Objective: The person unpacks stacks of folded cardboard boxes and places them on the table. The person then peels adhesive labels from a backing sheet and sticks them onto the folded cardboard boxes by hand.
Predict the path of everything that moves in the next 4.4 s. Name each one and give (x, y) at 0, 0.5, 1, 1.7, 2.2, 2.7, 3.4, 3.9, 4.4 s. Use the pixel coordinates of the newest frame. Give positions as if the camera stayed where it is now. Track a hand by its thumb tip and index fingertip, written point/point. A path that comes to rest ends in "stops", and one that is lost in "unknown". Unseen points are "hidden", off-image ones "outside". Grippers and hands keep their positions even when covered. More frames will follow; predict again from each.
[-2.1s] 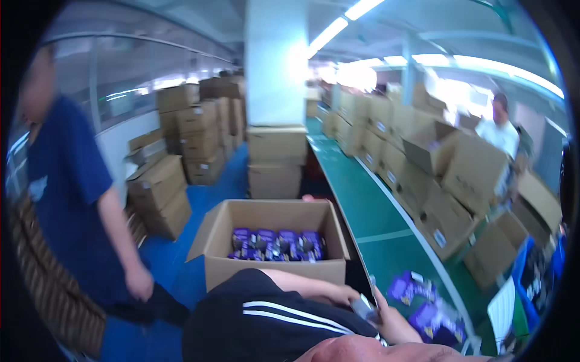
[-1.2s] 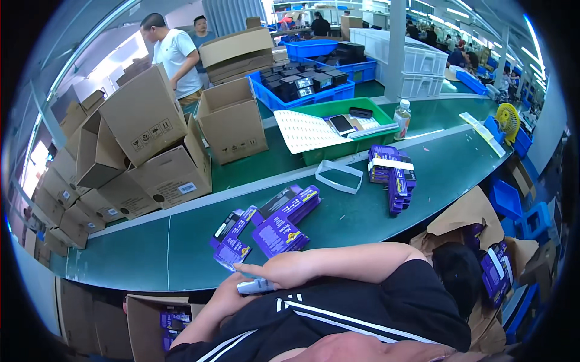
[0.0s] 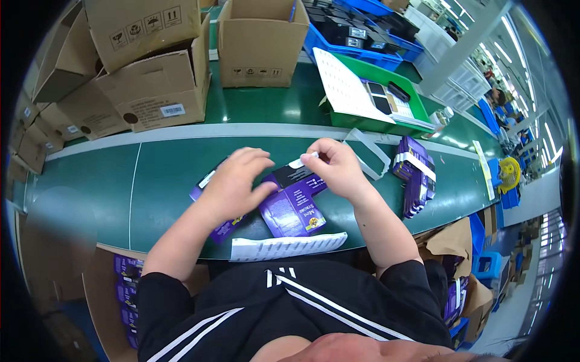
white label backing sheet: (288, 246) (288, 246) (288, 246) (288, 246) (288, 246) (288, 246) (288, 246) (263, 240) (254, 248)
flat purple folded box: (295, 199) (295, 199) (295, 199) (295, 199) (295, 199) (298, 192) (230, 157) (224, 185) (224, 185)
small white barcode label: (298, 163) (287, 170) (286, 170) (289, 169) (289, 170) (291, 168) (245, 172) (212, 176) (212, 176)
right hand: (308, 161)/(309, 161) (292, 171)/(296, 170) (292, 171)/(295, 171) (303, 166)/(307, 166) (303, 166)/(307, 166) (319, 182)/(306, 154) (304, 160)/(300, 113) (282, 231)/(271, 212) (272, 238)/(271, 234)

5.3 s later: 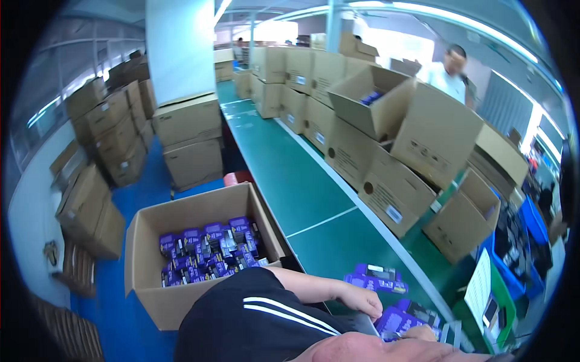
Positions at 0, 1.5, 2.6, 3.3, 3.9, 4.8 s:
white label backing sheet: (361, 326) (373, 340) stops
flat purple folded box: (404, 321) (404, 321) (408, 320) (422, 288) (372, 284) (382, 278)
small white barcode label: hidden (403, 307) (409, 308) hidden hidden (376, 265)
small white barcode label: hidden (428, 286) (437, 283) (449, 254) (431, 302) (416, 309)
right hand: (399, 337)/(400, 335) (416, 305)/(428, 297) (414, 323)/(435, 297) (419, 306)/(449, 273) (436, 308)/(434, 311) (421, 311)/(419, 317)

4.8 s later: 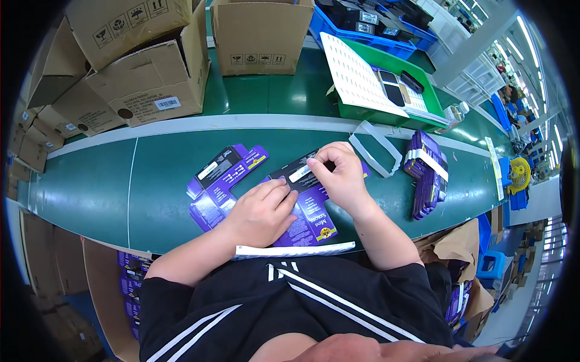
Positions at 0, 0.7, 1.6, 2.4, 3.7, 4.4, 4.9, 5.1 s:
white label backing sheet: (295, 250) (295, 250) (295, 250) (295, 250) (303, 250) (274, 256) (293, 248) (293, 248)
flat purple folded box: (305, 201) (305, 201) (305, 201) (307, 197) (221, 185) stops
small white barcode label: (300, 173) (299, 173) (309, 166) (300, 168) (209, 170) stops
small white barcode label: hidden hidden hidden hidden hidden hidden (317, 124) (308, 133)
left hand: (291, 214)/(295, 195) (292, 213)/(293, 194) (302, 202)/(309, 178) (292, 187)/(288, 159) (271, 258)/(275, 240) (257, 250)/(259, 252) (291, 206)/(293, 184) (295, 214)/(296, 192)
right hand: (312, 162)/(317, 169) (311, 163)/(316, 170) (358, 157)/(358, 143) (334, 182)/(326, 156) (332, 238)/(328, 226) (301, 265)/(297, 264) (322, 156)/(329, 132) (313, 164)/(320, 139)

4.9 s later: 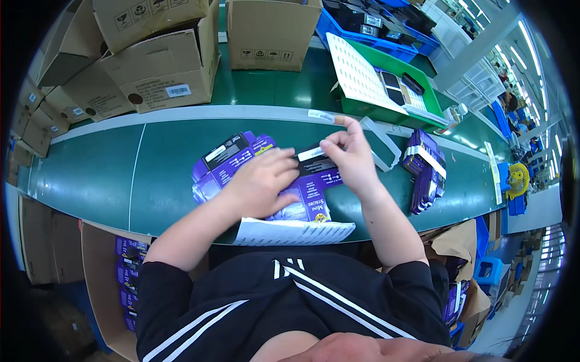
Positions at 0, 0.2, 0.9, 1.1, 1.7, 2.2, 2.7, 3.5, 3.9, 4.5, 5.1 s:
flat purple folded box: (308, 184) (308, 184) (308, 184) (308, 184) (308, 184) (324, 181) (231, 141) (224, 164) stops
small white barcode label: (310, 154) (303, 161) (304, 162) (304, 162) hidden hidden hidden (208, 153) stops
small white barcode label: (321, 115) (312, 125) (309, 130) (309, 130) hidden hidden (342, 96) (294, 164) (294, 165) (294, 166) (301, 159)
left hand: (293, 192)/(297, 171) (297, 201)/(298, 179) (296, 200)/(297, 179) (296, 201)/(297, 180) (312, 188)/(316, 167) (315, 183)/(311, 162) (230, 145)/(218, 101) (291, 196)/(283, 181) (293, 195)/(282, 184) (292, 196)/(292, 176) (302, 189)/(304, 157)
right hand: (325, 145)/(331, 123) (316, 153)/(323, 130) (315, 156)/(321, 133) (316, 157)/(320, 134) (323, 152)/(325, 122) (351, 173)/(333, 126) (343, 134)/(353, 105) (306, 154)/(311, 162) unknown

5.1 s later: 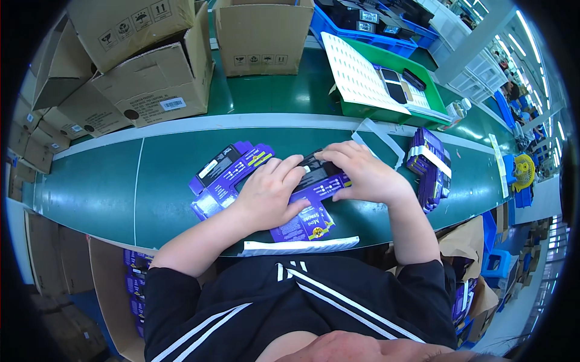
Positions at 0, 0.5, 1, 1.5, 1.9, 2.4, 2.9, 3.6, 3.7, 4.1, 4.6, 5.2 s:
flat purple folded box: (310, 195) (231, 186) (223, 183) (223, 183) (223, 183) (223, 183) (223, 183) (223, 183) (223, 183) hidden hidden hidden
flat purple folded box: hidden (305, 197) (305, 197) (305, 197) (305, 197) (305, 197) (305, 197) (307, 191) (304, 183) (234, 182) (225, 182) (225, 182)
small white barcode label: (304, 169) (257, 169) (210, 170) (210, 170) (210, 170) (210, 170) (210, 170) (210, 170) (210, 170) hidden hidden hidden
small white barcode label: hidden hidden hidden hidden (300, 168) (295, 172) (296, 169) (304, 167) (294, 167) (255, 167) (209, 168) (209, 168)
small white barcode label: hidden hidden hidden hidden (302, 133) (298, 139) (301, 137) (308, 129) (303, 116) (330, 148) (300, 172) (296, 176)
left hand: (305, 201)/(306, 168) (238, 180)/(226, 141) (277, 248)/(273, 244) (267, 221)/(266, 218) (291, 203)/(288, 188) (290, 206)/(288, 191) (291, 204)/(293, 186) (300, 197)/(298, 167) (305, 196)/(300, 154) (237, 181)/(220, 144) (292, 207)/(290, 187) (294, 209)/(290, 190)
right hand: (341, 189)/(326, 156) (327, 189)/(318, 157) (320, 249)/(315, 240) (339, 239)/(338, 227) (311, 157)/(315, 136) (307, 161)/(311, 141) (309, 161)/(313, 139) (342, 192)/(319, 141) (333, 189)/(311, 134) (340, 145)/(343, 138) (311, 160)/(317, 170) (308, 164)/(312, 174)

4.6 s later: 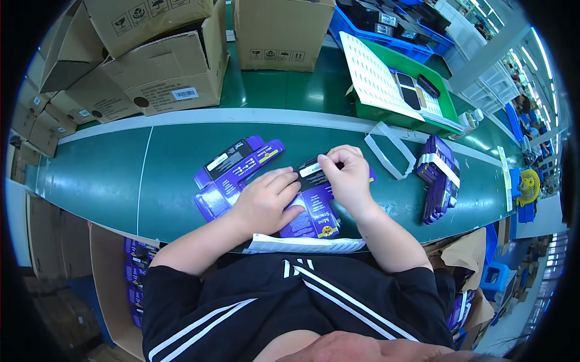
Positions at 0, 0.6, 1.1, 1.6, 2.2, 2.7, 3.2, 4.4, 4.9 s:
white label backing sheet: (304, 244) (304, 244) (304, 244) (304, 244) (304, 244) (313, 247) (325, 245) (306, 246) (306, 246)
flat purple folded box: (314, 199) (314, 199) (314, 199) (321, 186) (231, 174) stops
small white barcode label: (310, 169) (305, 173) (311, 170) (312, 169) (218, 162) stops
small white barcode label: hidden hidden hidden hidden hidden hidden (327, 262) (304, 171) (306, 168)
left hand: (299, 205)/(299, 185) (301, 208)/(299, 188) (306, 204)/(312, 181) (311, 198)/(310, 158) (272, 210)/(271, 175) (290, 245)/(284, 240) (301, 246)/(291, 244) (299, 202)/(292, 173) (310, 194)/(306, 166)
right hand: (322, 158)/(327, 169) (318, 162)/(322, 172) (324, 167)/(327, 164) (348, 192)/(337, 148) (340, 229)/(331, 209) (341, 248)/(338, 242) (342, 263)/(338, 262) (314, 163)/(320, 137) (320, 164)/(324, 135)

